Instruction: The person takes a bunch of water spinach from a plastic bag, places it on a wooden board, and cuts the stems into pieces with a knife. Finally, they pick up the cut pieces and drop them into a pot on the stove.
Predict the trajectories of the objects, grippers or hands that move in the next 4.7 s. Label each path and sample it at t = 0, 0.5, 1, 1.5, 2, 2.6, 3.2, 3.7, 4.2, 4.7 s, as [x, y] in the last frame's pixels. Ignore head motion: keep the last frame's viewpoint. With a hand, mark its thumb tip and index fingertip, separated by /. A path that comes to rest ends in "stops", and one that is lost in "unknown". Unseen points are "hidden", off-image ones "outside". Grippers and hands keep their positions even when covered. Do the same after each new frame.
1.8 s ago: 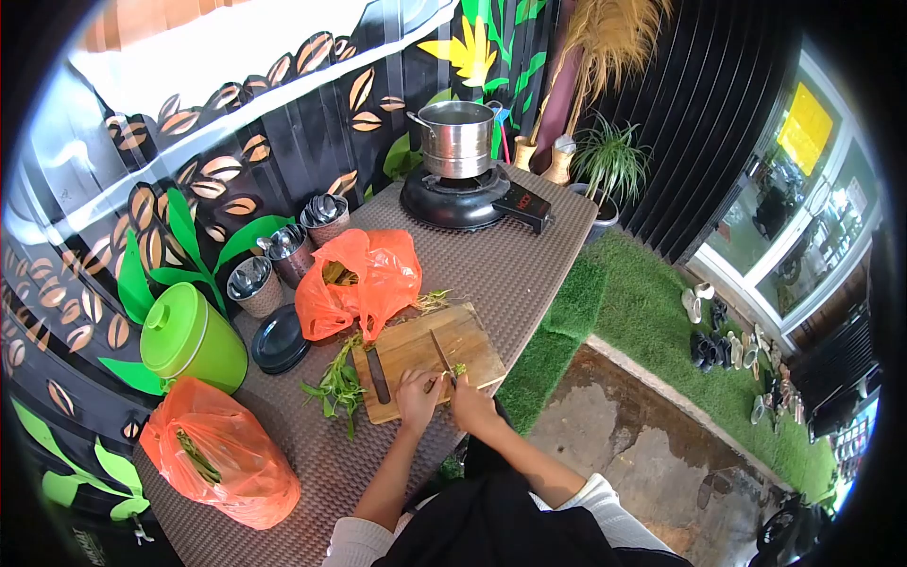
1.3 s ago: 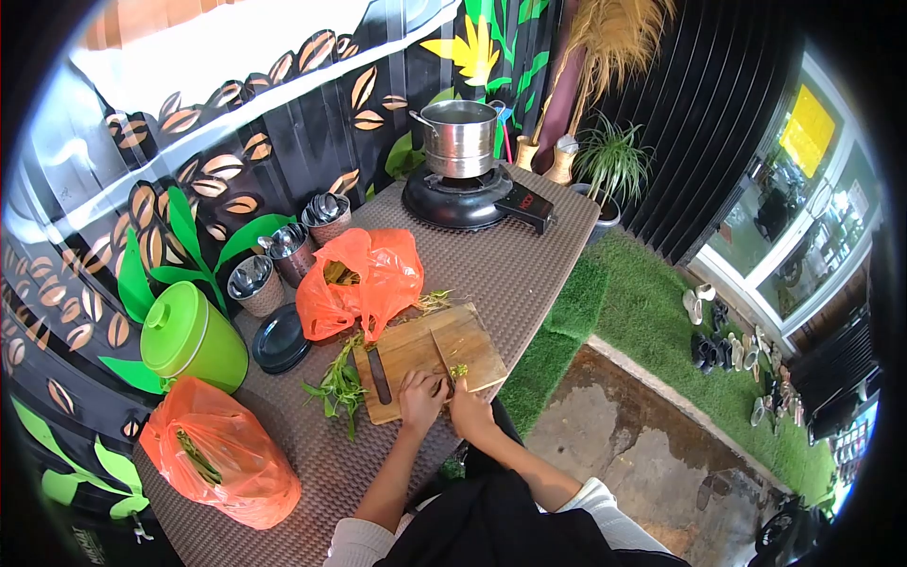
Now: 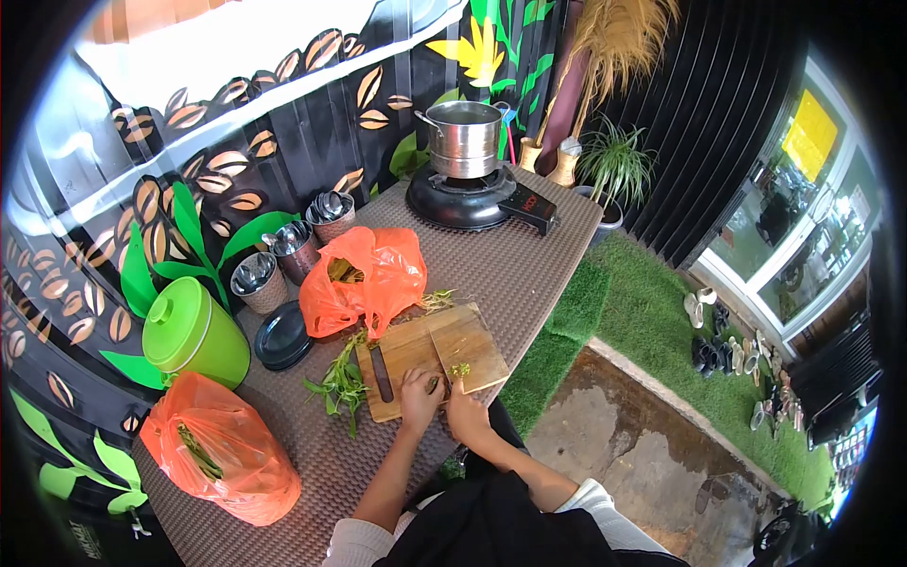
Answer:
black-handled kitchen knife: [442, 367] [440, 361] [439, 359] [441, 363] [441, 369] [438, 371] [467, 360] [458, 363] [478, 354] [483, 359]
left hand: [440, 376]/[438, 372] [439, 377]/[439, 372] [439, 378]/[438, 367] [437, 378]/[432, 374] [436, 380]/[434, 374] [435, 379]/[430, 374] [447, 365]/[448, 358] [426, 367]/[426, 360] [443, 360]/[451, 348] [455, 364]/[463, 355]
right hand: [449, 401]/[461, 385] [448, 389]/[460, 381] [451, 387]/[460, 379] [448, 389]/[457, 380] [450, 400]/[457, 389] [446, 401]/[456, 391] [471, 385]/[483, 380] [467, 387]/[477, 381] [485, 378]/[488, 385] [491, 380]/[495, 381]

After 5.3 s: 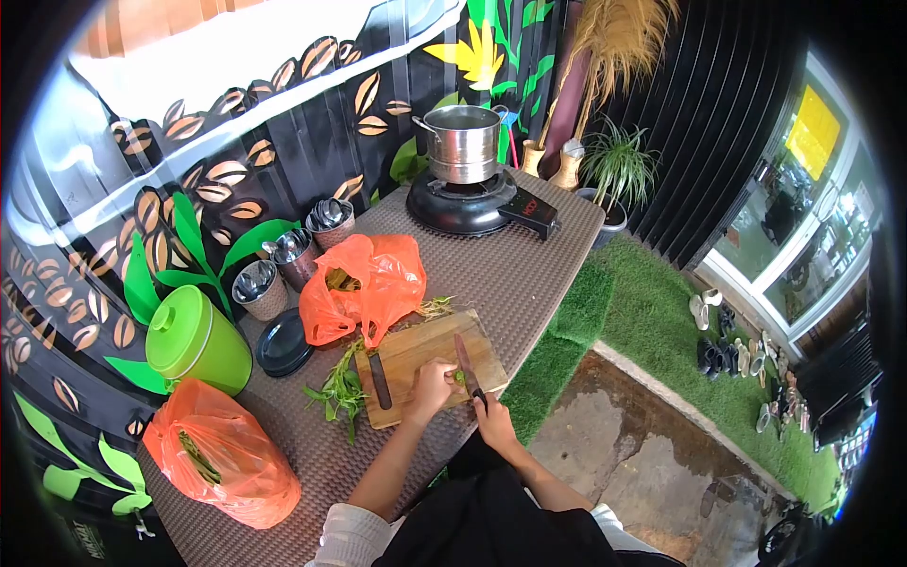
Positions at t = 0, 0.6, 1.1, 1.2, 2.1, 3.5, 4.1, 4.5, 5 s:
black-handled kitchen knife: [469, 373] [467, 374] [472, 367] [470, 370] [475, 288] [488, 100] [494, 103] [493, 103] [497, 117]
small bundle of green stem pieces: [459, 377] [457, 377] [453, 367] [454, 370] [453, 281] [475, 105] [478, 111] hidden hidden
left hand: [462, 387]/[458, 361] [459, 381]/[458, 364] [454, 369]/[451, 354] [456, 372]/[454, 357] [463, 278]/[461, 270] [475, 106]/[474, 102] [476, 112]/[476, 111] [476, 115]/[474, 107] [478, 132]/[475, 130]
right hand: [477, 395]/[482, 399] [475, 397]/[479, 400] [478, 389]/[484, 392] [477, 391]/[484, 394] [489, 299]/[483, 316] [497, 106]/[498, 118] [501, 108]/[499, 119] [500, 110]/[500, 120] [507, 133]/[511, 128]

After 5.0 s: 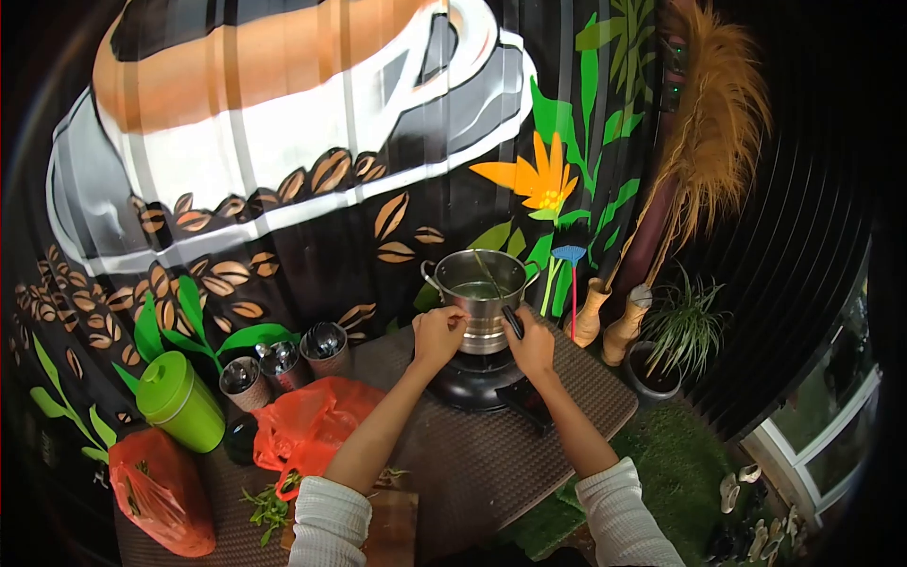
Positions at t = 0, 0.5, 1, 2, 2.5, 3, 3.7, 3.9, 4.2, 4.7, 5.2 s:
black-handled kitchen knife: [500, 295] [414, 459] [366, 551] [366, 565] outside [355, 564] [354, 556] [356, 555] [361, 555] [364, 549] [354, 534]
leafy bunch of water spinach: [269, 509] [269, 509] [257, 500] [298, 539] [301, 528] stops
left hand: [463, 318]/[464, 311] [332, 464]/[340, 465] [278, 489]/[277, 480] [328, 541]/[326, 534] [328, 539]/[326, 535] [329, 544]/[328, 539] [337, 539]/[330, 531] [337, 539]/[331, 534] stops
right hand: [506, 321]/[516, 313] [418, 485]/[415, 493] outside outside outside outside outside outside outside outside [359, 553]/[376, 558]

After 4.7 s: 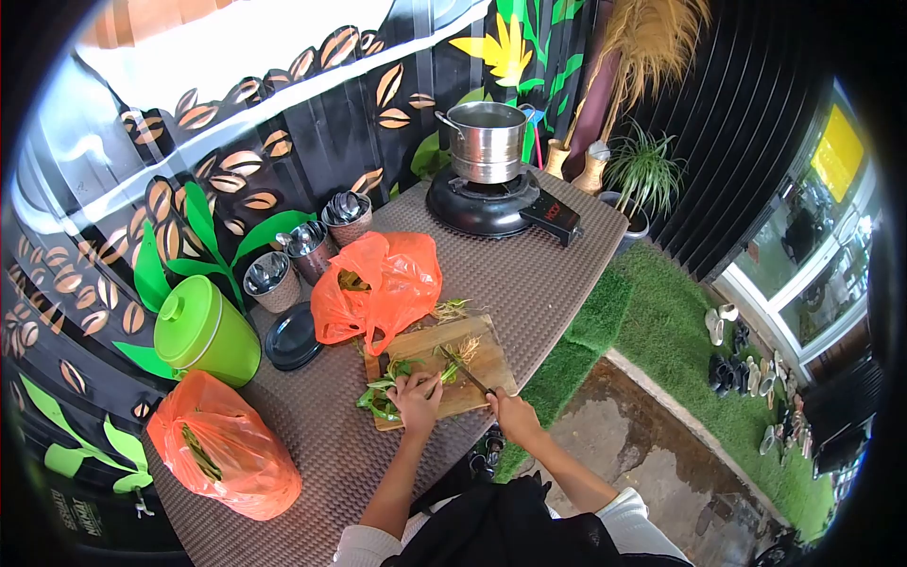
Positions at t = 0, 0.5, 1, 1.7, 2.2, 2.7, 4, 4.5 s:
black-handled kitchen knife: [472, 377] [456, 366] [481, 374] [489, 354] [483, 406] [486, 409] [486, 398] [468, 402]
water spinach root ends: [469, 350] [456, 342] [451, 348] [451, 318] stops
left hand: [440, 381]/[438, 373] [440, 385]/[438, 380] [438, 386]/[427, 382] [431, 373]/[423, 368] [426, 361]/[420, 358] [427, 391]/[422, 374] [428, 383]/[414, 372] [424, 372]/[421, 364]
right hand: [490, 393]/[499, 395] [470, 382]/[483, 385] [507, 383]/[516, 379] [509, 367]/[515, 367] [501, 418]/[509, 412] [505, 423]/[515, 421] [499, 412]/[512, 410] [481, 415]/[490, 410]

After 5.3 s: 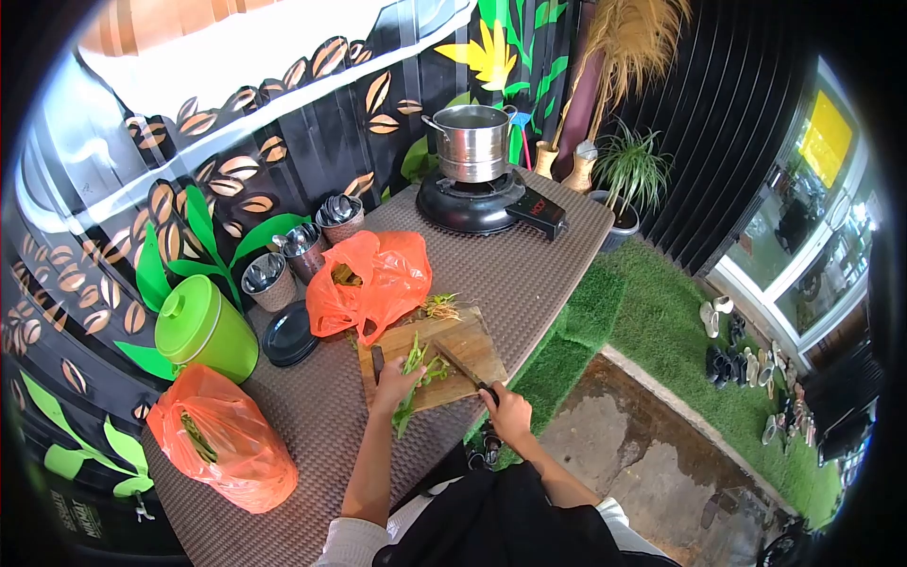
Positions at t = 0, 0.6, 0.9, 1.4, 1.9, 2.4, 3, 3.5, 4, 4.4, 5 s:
black-handled kitchen knife: [466, 373] [455, 379] [465, 371] [462, 377] [462, 372] [466, 367] [467, 390] [447, 330] [458, 340] [464, 306] [471, 333]
leafy bunch of water spinach: [405, 380] [402, 382] [410, 382] [406, 380] [395, 380] [395, 383] [386, 378] [379, 371] [370, 368] stops
left hand: [424, 365]/[420, 360] [416, 360]/[413, 360] [420, 359]/[414, 360] [417, 357]/[402, 356] [393, 351]/[396, 362] [397, 355]/[398, 366] [399, 361]/[388, 359] [403, 366]/[392, 355] [399, 377]/[397, 362] [415, 375]/[408, 360] [394, 373]/[396, 363]
right hand: [483, 388]/[494, 390] [473, 397]/[482, 395] [480, 391]/[488, 392] [476, 392]/[485, 393] [484, 389]/[500, 388] [485, 382]/[501, 384] [490, 391]/[505, 378] [470, 332]/[488, 322] [480, 339]/[498, 329] [476, 307]/[494, 303] [488, 342]/[507, 336]

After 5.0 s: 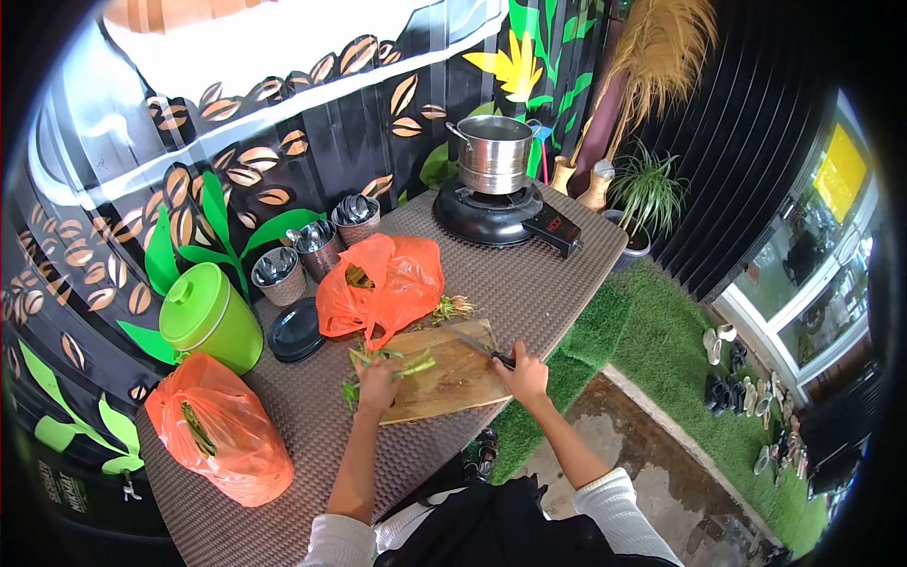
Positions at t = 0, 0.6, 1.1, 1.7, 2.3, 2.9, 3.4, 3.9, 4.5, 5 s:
black-handled kitchen knife: [480, 346] [471, 363] [472, 364] [470, 364] [448, 391] [453, 394] [512, 364] [501, 371] [480, 377] [454, 379]
water spinach sprig: hidden hidden hidden hidden [410, 325] [437, 332] [453, 373] [422, 365] [463, 384] [461, 378]
left hand: [400, 379]/[403, 369] [400, 350]/[396, 343] [392, 332]/[386, 331] [407, 344]/[404, 334] [407, 329]/[400, 322] [456, 325]/[453, 316] [434, 332]/[440, 325] [402, 333]/[407, 328] [454, 350]/[461, 344] [458, 349]/[466, 345]
right hand: [496, 356]/[516, 351] [490, 377]/[508, 373] [490, 378]/[509, 374] [490, 381]/[508, 376] [456, 398]/[476, 389] [468, 403]/[491, 397] [532, 391]/[537, 400] [518, 396]/[515, 406] [494, 397]/[494, 397] [468, 400]/[468, 379]

